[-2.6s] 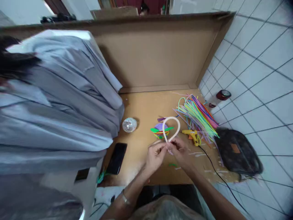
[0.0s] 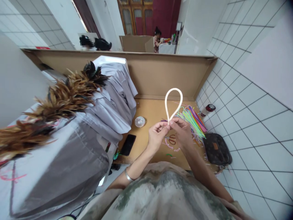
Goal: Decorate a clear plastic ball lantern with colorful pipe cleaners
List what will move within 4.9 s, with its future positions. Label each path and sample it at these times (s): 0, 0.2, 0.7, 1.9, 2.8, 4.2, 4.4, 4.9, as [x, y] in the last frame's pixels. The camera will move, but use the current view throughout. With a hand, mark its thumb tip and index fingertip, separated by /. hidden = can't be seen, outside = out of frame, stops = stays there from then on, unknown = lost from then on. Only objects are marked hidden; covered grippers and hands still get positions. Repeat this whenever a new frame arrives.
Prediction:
pale pink pipe cleaner loop: [173, 105] [175, 104] [174, 104] [176, 104] [167, 104] [165, 105] stops
left hand: [171, 126]/[169, 128] [172, 124]/[169, 127] [173, 123]/[171, 125] [174, 125]/[171, 126] [170, 121]/[169, 121] [172, 118]/[169, 124] [171, 117]/[169, 123] [170, 117]/[167, 124]

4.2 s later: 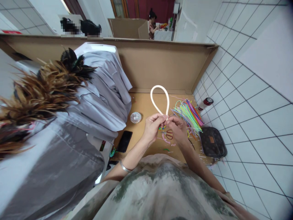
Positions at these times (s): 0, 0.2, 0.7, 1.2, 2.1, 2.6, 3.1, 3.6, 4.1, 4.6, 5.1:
pale pink pipe cleaner loop: [161, 101] [158, 101] [158, 101] [159, 101] [158, 102] [160, 102] [162, 101] [165, 101] [168, 101] [175, 103] [176, 104]
left hand: [168, 116]/[165, 122] [167, 114]/[165, 120] [166, 115]/[162, 122] [167, 115]/[164, 120] [165, 116]/[164, 121] [166, 117]/[164, 123] [168, 119]/[166, 123] [169, 118]/[167, 124] [168, 118]/[165, 124] [171, 122]/[168, 127] [169, 123]/[167, 129]
right hand: [165, 122]/[165, 126] [165, 122]/[163, 126] [163, 121]/[162, 126] [165, 123]/[163, 127] [163, 122]/[161, 127] [163, 122]/[162, 128] [165, 122]/[164, 128] [167, 122]/[165, 129] [169, 119]/[167, 122] [172, 115]/[170, 123] [169, 119]/[169, 126]

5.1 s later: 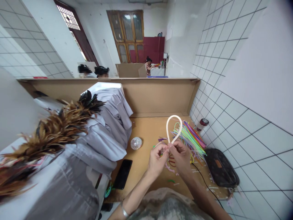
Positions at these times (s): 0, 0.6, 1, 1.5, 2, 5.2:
pale pink pipe cleaner loop: [174, 130] [174, 129] [175, 127] [175, 128] [176, 128] [164, 127]

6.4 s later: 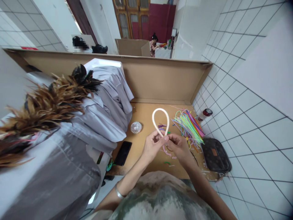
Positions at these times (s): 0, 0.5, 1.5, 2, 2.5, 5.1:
pale pink pipe cleaner loop: [161, 123] [150, 124] [156, 117] [161, 127] [160, 132] [149, 115]
yellow hot glue gun: [188, 142] [188, 142] [188, 142] [188, 142] [188, 142] [190, 131]
left hand: [168, 136]/[165, 140] [163, 131]/[160, 136] [168, 127]/[164, 132] [169, 136]/[165, 140] [169, 140]/[166, 142] [161, 121]/[160, 123]
right hand: [164, 139]/[166, 144] [162, 141]/[161, 146] [163, 134]/[163, 138] [164, 141]/[165, 144] [166, 143]/[166, 147] [184, 135]/[186, 137]

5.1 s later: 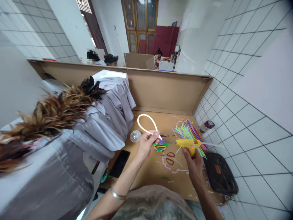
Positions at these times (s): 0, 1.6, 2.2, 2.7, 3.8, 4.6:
pale pink pipe cleaner loop: [148, 125] [153, 135] [150, 134] [151, 137] stops
left hand: [160, 133]/[159, 134] [164, 139]/[165, 135] [159, 131]/[159, 132] [159, 134]/[161, 133] [158, 134]/[159, 134] [157, 135]/[159, 134]

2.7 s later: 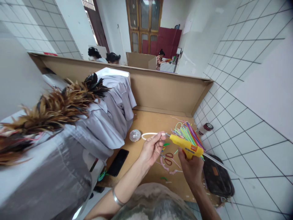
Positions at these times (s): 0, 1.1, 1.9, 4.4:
pale pink pipe cleaner loop: [153, 136] [154, 136] [154, 137] [158, 127]
yellow hot glue gun: [188, 147] [187, 148] [186, 149] [187, 163]
right hand: [180, 148]/[181, 154] [181, 149]/[181, 156] [180, 150]/[180, 157] [176, 144]/[174, 145]

